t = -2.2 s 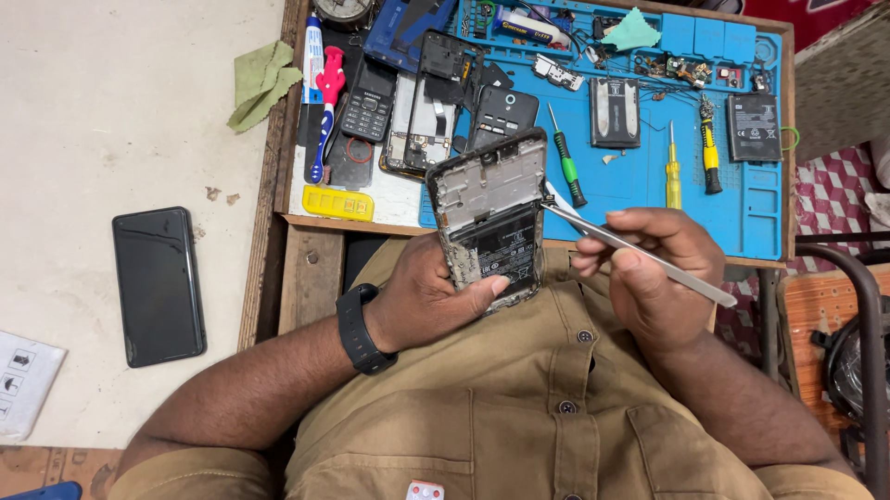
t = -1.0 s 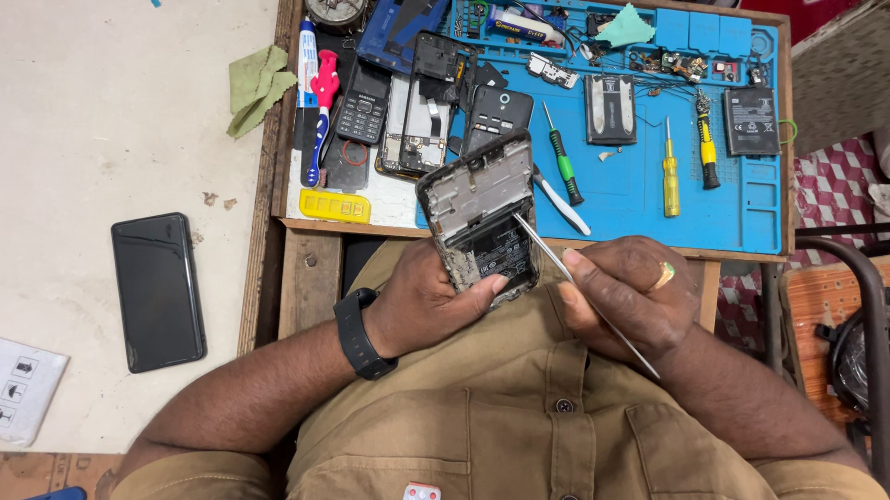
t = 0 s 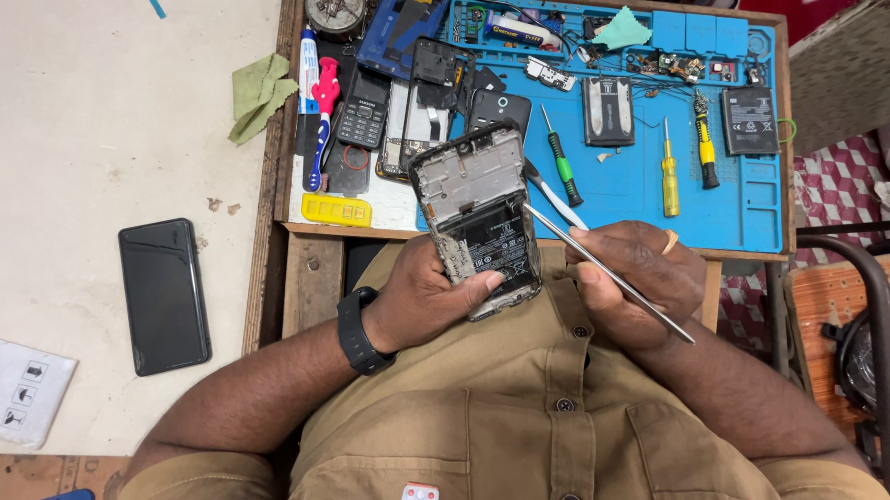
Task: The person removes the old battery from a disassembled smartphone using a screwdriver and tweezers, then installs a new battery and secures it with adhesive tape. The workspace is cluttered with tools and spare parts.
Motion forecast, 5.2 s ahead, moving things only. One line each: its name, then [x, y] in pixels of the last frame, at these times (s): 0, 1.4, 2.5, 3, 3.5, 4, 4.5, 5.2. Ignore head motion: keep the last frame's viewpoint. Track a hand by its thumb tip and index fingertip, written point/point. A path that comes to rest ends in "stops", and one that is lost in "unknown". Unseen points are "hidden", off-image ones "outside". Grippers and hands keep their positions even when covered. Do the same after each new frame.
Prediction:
metal tweezers: [609, 274] [609, 276] [588, 283] [599, 276] [591, 280] [600, 278] [606, 273] [608, 280]
right hand: [581, 258]/[578, 228] [583, 259]/[582, 232] [567, 269]/[564, 239] [575, 258]/[571, 232] [571, 264]/[566, 237] [578, 258]/[577, 233] stops

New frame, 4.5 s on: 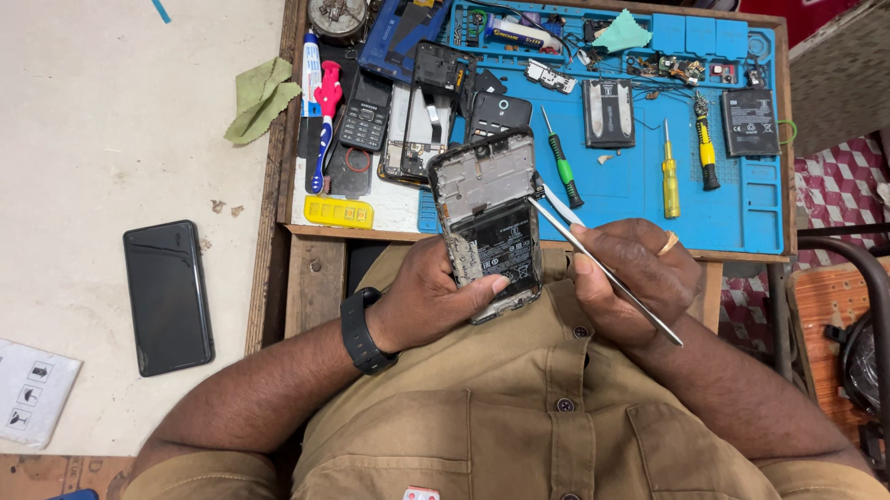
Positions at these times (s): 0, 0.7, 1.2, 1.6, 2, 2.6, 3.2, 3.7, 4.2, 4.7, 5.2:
metal tweezers: [605, 272] [607, 278] [606, 275] [640, 270] [642, 256] [610, 257] [580, 274] [555, 273] [572, 282] [563, 277] [569, 282]
right hand: [582, 248]/[578, 226] [581, 253]/[576, 228] [579, 254]/[573, 229] [619, 253]/[611, 213] [634, 260]/[624, 213] [584, 245]/[585, 223] [556, 246]/[565, 235] [538, 249]/[547, 237] [550, 258]/[556, 255] [535, 259]/[544, 252] [539, 261]/[551, 255]

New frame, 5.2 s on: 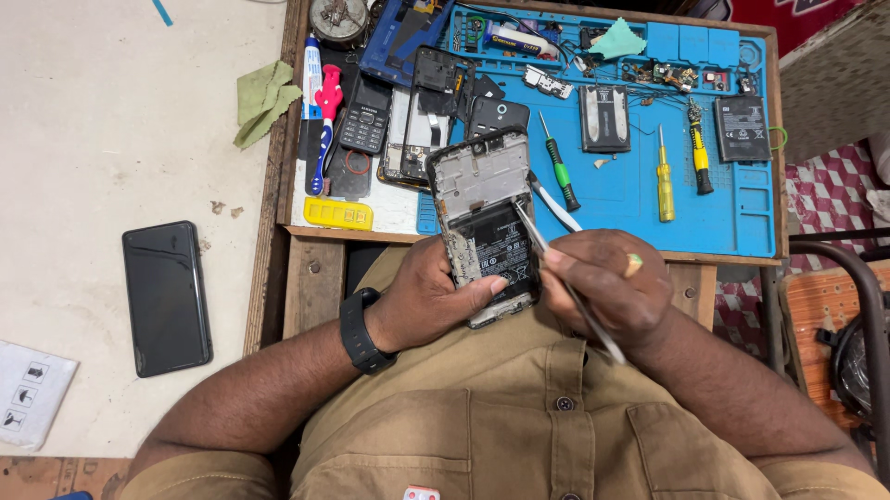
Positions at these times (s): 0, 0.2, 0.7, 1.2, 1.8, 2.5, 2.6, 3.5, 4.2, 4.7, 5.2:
opened smartphone frame: [485, 224] [481, 217] [436, 180] [430, 177] [422, 168] [417, 164] [407, 159] [395, 155] [420, 176] [469, 209] [495, 234]
metal tweezers: [569, 282] [607, 264] [607, 270] [580, 297] [570, 284] [593, 289] [605, 282] [645, 174] [622, 273] [636, 241] [673, 221]
black battery with a worn grey edge: [491, 250] [487, 242] [447, 202] [441, 198] [441, 189] [437, 184] [427, 178] [414, 177] [433, 197] [467, 238] [487, 265]
left hand: [500, 283]/[505, 249] [496, 274]/[501, 242] [439, 212]/[457, 187] [438, 206]/[445, 178] [446, 220]/[445, 183] [440, 212]/[434, 171] [428, 204]/[424, 163] [411, 194]/[410, 162] [415, 199]/[432, 169] [450, 225]/[481, 209] [459, 270]/[496, 240]
right hand: [539, 262]/[551, 255] [588, 257]/[595, 234] [581, 273]/[582, 248] [551, 292]/[553, 272] [538, 279]/[539, 254] [554, 273]/[563, 263] [572, 261]/[574, 251] [621, 160]/[621, 153] [587, 263]/[589, 239] [607, 242]/[593, 219] [642, 241]/[625, 214]

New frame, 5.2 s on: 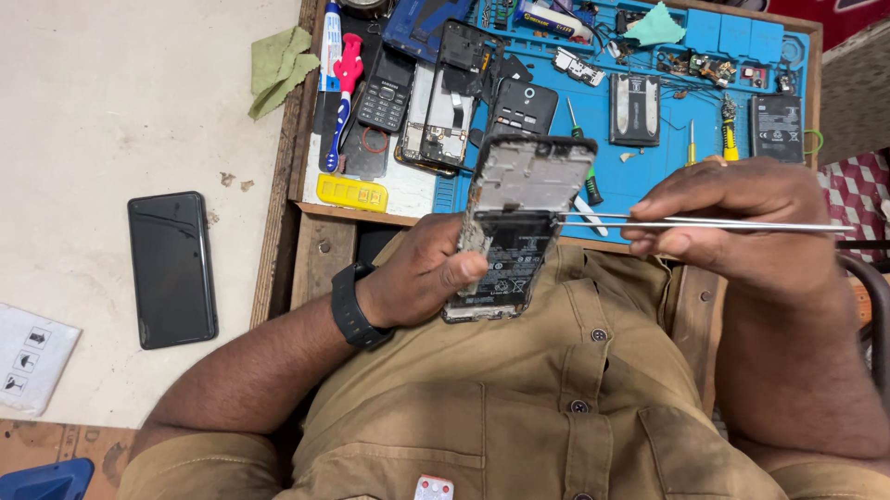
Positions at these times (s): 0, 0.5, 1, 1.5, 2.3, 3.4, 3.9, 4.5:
opened smartphone frame: [515, 226] [526, 242] [522, 246] [513, 243] [503, 230] [478, 201] [474, 197] [477, 192]
metal tweezers: [702, 224] [717, 234] [691, 193] [671, 163] [707, 232] [702, 165] [730, 145] hidden
black battery with a worn grey edge: [503, 258] [510, 274] [506, 276] [499, 275] [509, 289] [627, 179] [621, 160] [624, 155]
left hand: [477, 262]/[512, 233] [487, 304]/[525, 240] [486, 301]/[522, 249] [463, 251]/[547, 234] [492, 269]/[541, 242] [431, 187]/[511, 184] [421, 188]/[510, 180] [418, 182]/[520, 182]
right hand: [668, 242]/[651, 213] [661, 263]/[632, 233] [632, 244]/[607, 225] [616, 207]/[589, 204] [650, 271]/[615, 250] [696, 147]/[692, 163] [740, 117]/[709, 129] [889, 317]/[803, 262]

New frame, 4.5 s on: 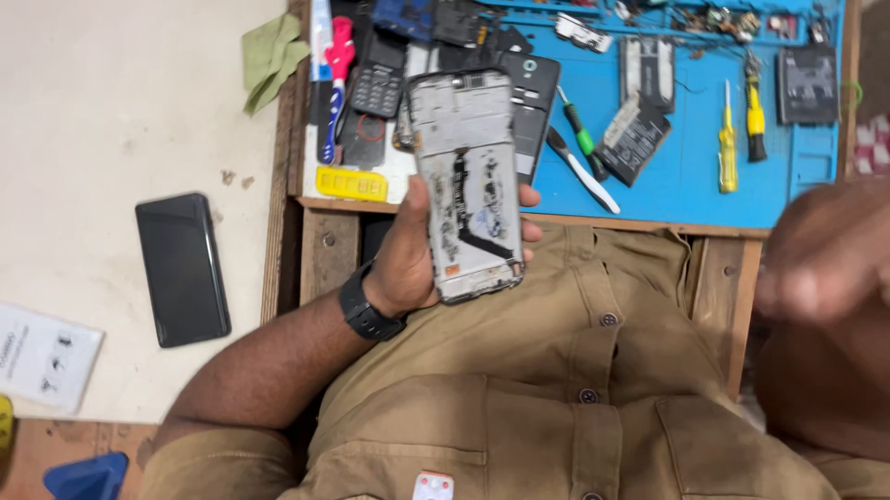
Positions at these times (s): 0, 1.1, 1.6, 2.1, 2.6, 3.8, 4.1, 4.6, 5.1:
opened smartphone frame: [467, 185] [465, 187] [438, 176] [457, 189] [456, 193] [443, 167] [443, 168] [442, 173] [448, 176]
metal tweezers: hidden hidden hidden hidden hidden [681, 250] [640, 318] [615, 311] [615, 302]
left hand: [403, 179]/[514, 171] [408, 189]/[503, 163] [378, 194]/[481, 159] [395, 185]/[502, 172] [392, 186]/[497, 164] [359, 161]/[486, 138] [351, 155]/[480, 137] [347, 161]/[478, 138] [354, 166]/[486, 145]
right hand: outside/[815, 243] outside outside outside/[862, 440] outside [754, 275]/[676, 227] [616, 319]/[619, 300] [591, 318]/[593, 294] [591, 299]/[599, 275]

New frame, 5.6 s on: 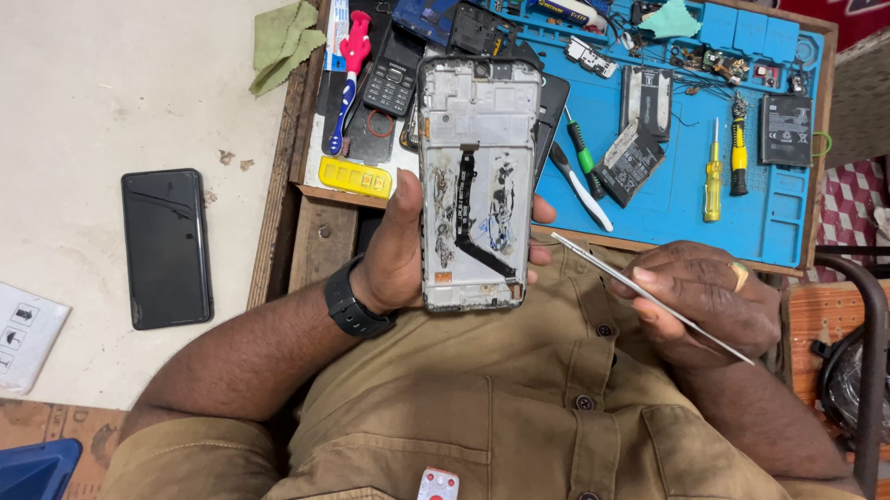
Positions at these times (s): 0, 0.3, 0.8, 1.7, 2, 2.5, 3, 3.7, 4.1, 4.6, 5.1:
opened smartphone frame: [477, 185] [487, 193] [501, 215] [503, 218] [478, 190] [479, 193] [483, 191] [482, 191] [501, 213] [507, 205] [499, 195]
metal tweezers: [652, 297] [658, 292] [713, 279] [841, 219] [854, 193] [830, 175] [704, 161] [720, 207] [743, 301] [667, 320] [600, 335]
left hand: [393, 174]/[526, 163] [403, 178]/[532, 178] [421, 191]/[545, 205] [430, 204]/[542, 209] [408, 181]/[521, 182] [413, 182]/[522, 184] [419, 182]/[526, 181] [417, 183]/[524, 183] [410, 233]/[548, 201] [408, 205]/[548, 194] [431, 201]/[537, 179]
right hand: [633, 296]/[645, 271] [641, 287]/[650, 265] [702, 277]/[709, 251] [826, 247]/[848, 200] [843, 215]/[844, 167] [828, 168]/[812, 159] [684, 136]/[683, 125] [706, 194]/[701, 180] [720, 296]/[737, 267] [641, 321]/[649, 294] [571, 335]/[574, 314]

